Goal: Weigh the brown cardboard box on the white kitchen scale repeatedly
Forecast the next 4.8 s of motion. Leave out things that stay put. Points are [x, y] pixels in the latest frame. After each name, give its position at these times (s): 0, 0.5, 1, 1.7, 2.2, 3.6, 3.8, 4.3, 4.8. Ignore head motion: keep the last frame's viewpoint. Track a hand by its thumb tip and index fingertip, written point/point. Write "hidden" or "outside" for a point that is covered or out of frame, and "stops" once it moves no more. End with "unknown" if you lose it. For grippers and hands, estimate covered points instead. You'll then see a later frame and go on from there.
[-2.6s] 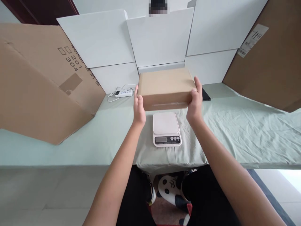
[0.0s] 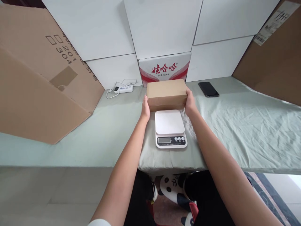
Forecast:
brown cardboard box: [167, 94] [166, 89] [168, 110] stops
left hand: [144, 95]/[150, 92] [134, 92]/[142, 85] [135, 121]/[139, 106] [137, 118]/[141, 106] [137, 117]/[143, 105] [124, 115]/[138, 107] [124, 114]/[137, 108] [123, 115]/[138, 109] [133, 117]/[142, 107]
right hand: [187, 87]/[181, 87] [195, 81]/[189, 73] [199, 114]/[196, 97] [196, 112]/[194, 97] [197, 112]/[195, 97] [218, 106]/[206, 104] [218, 105]/[205, 105] [219, 105]/[206, 104] [204, 112]/[198, 104]

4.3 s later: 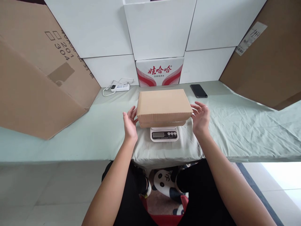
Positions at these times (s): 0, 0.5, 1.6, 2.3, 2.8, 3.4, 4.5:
brown cardboard box: [164, 108] [164, 108] [165, 88] [162, 93] [161, 94] [161, 94] [167, 103]
left hand: [121, 110]/[135, 106] [131, 112]/[139, 104] [140, 95]/[142, 85] [142, 95]/[143, 87] [139, 94]/[140, 89] [140, 95]/[146, 94] [145, 114]/[147, 104]
right hand: [205, 103]/[195, 103] [193, 108]/[189, 102] [190, 87]/[184, 81] [184, 90]/[179, 85] [192, 87]/[182, 87] [185, 87]/[176, 90] [192, 111]/[191, 99]

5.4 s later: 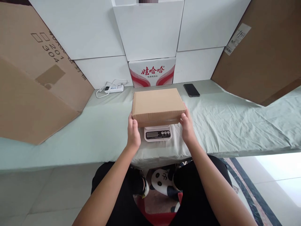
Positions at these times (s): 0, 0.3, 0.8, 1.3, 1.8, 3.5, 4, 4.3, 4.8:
brown cardboard box: [158, 107] [158, 108] [158, 108] [158, 108] [158, 108] [154, 87] [154, 92] [156, 95] [156, 95]
left hand: [133, 118]/[137, 109] [127, 117]/[127, 107] [114, 113]/[120, 105] [118, 114]/[125, 106] [127, 115]/[135, 107] [133, 98]/[135, 93] [137, 100]/[138, 97] [139, 101]/[140, 98] [136, 98]/[136, 96]
right hand: [182, 112]/[180, 102] [189, 111]/[191, 100] [203, 108]/[193, 106] [197, 107]/[186, 106] [185, 109]/[179, 101] unknown

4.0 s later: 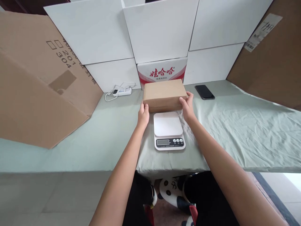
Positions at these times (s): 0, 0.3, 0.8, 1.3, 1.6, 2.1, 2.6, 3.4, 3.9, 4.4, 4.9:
brown cardboard box: [164, 95] [165, 98] [165, 98] [165, 97] [168, 91] [170, 100] [170, 110] [170, 112] stops
left hand: [146, 104]/[147, 100] [148, 105]/[148, 101] [145, 102]/[144, 100] [149, 101]/[150, 98] [153, 106]/[151, 97] [153, 124]/[150, 110] [154, 129]/[148, 115] [154, 130]/[146, 116] [150, 129]/[147, 117] stops
right hand: [179, 97]/[183, 92] [179, 99]/[183, 93] [183, 98]/[184, 93] [179, 100]/[179, 93] [183, 96]/[187, 85] [187, 110]/[196, 92] [188, 122]/[197, 102] [188, 123]/[197, 104] [189, 124]/[197, 104] [190, 122]/[198, 103] [193, 123]/[200, 103]

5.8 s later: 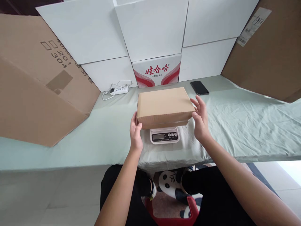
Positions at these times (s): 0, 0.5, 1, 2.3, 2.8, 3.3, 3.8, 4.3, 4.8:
brown cardboard box: [165, 108] [164, 108] [164, 108] [163, 94] [162, 95] [162, 95] [162, 95] [163, 95] [163, 91]
left hand: [140, 122]/[137, 111] [140, 122]/[137, 110] [141, 122]/[141, 111] [143, 95]/[146, 92] unknown
right hand: [191, 112]/[195, 96] [191, 111]/[194, 95] [190, 111]/[192, 97] [178, 95]/[182, 87] [175, 98]/[180, 89] [182, 103]/[188, 90] [177, 104]/[184, 93] [175, 101]/[181, 91] [179, 103]/[190, 85]

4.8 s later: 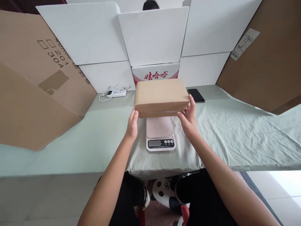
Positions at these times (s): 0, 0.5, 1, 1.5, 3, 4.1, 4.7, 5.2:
brown cardboard box: [161, 98] [161, 110] [162, 113] stops
left hand: [136, 108]/[141, 102] [132, 119]/[140, 114] [131, 119]/[139, 117] [130, 119]/[138, 120] [127, 117]/[137, 119] [123, 116]/[130, 108] [127, 119]/[138, 109] [126, 119]/[138, 109]
right hand: [176, 111]/[187, 94] [183, 123]/[188, 110] [183, 124]/[188, 112] [183, 124]/[188, 114] [190, 121]/[192, 109] [194, 115]/[189, 109] [192, 116]/[187, 109] [192, 116]/[186, 108]

